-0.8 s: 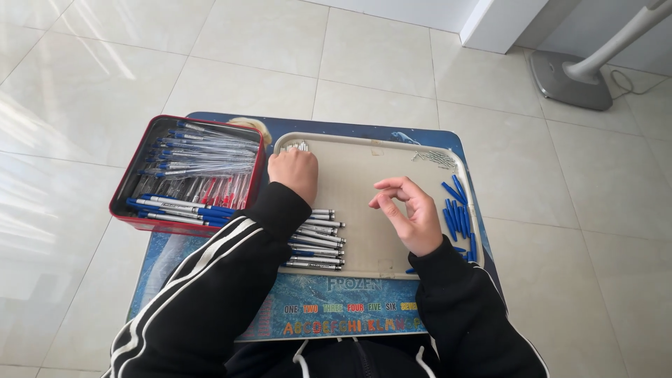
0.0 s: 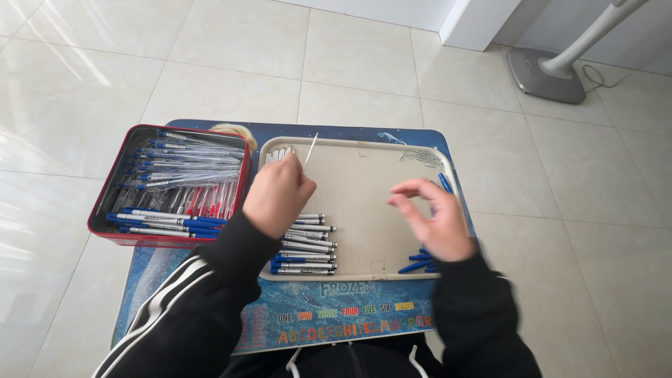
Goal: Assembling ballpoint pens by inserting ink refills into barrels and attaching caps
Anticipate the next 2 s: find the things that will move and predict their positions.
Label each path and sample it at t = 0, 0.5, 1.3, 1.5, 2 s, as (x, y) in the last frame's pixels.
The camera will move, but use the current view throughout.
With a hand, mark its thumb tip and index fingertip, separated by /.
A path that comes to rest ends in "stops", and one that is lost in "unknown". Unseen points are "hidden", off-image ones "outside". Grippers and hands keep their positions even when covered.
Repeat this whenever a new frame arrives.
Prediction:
white ink refill: (310, 152) (297, 150) (337, 179) (368, 210) (376, 217)
small metal spring: hidden hidden (399, 159) (411, 172) (393, 194)
left hand: (299, 178)/(294, 179) (294, 180)/(295, 176) (322, 210)/(327, 199) (346, 240)/(357, 226) (353, 250)/(363, 237)
right hand: (396, 196)/(392, 192) (429, 162)/(428, 161) (408, 166)/(402, 160) (415, 172)/(404, 165) (398, 187)/(390, 180)

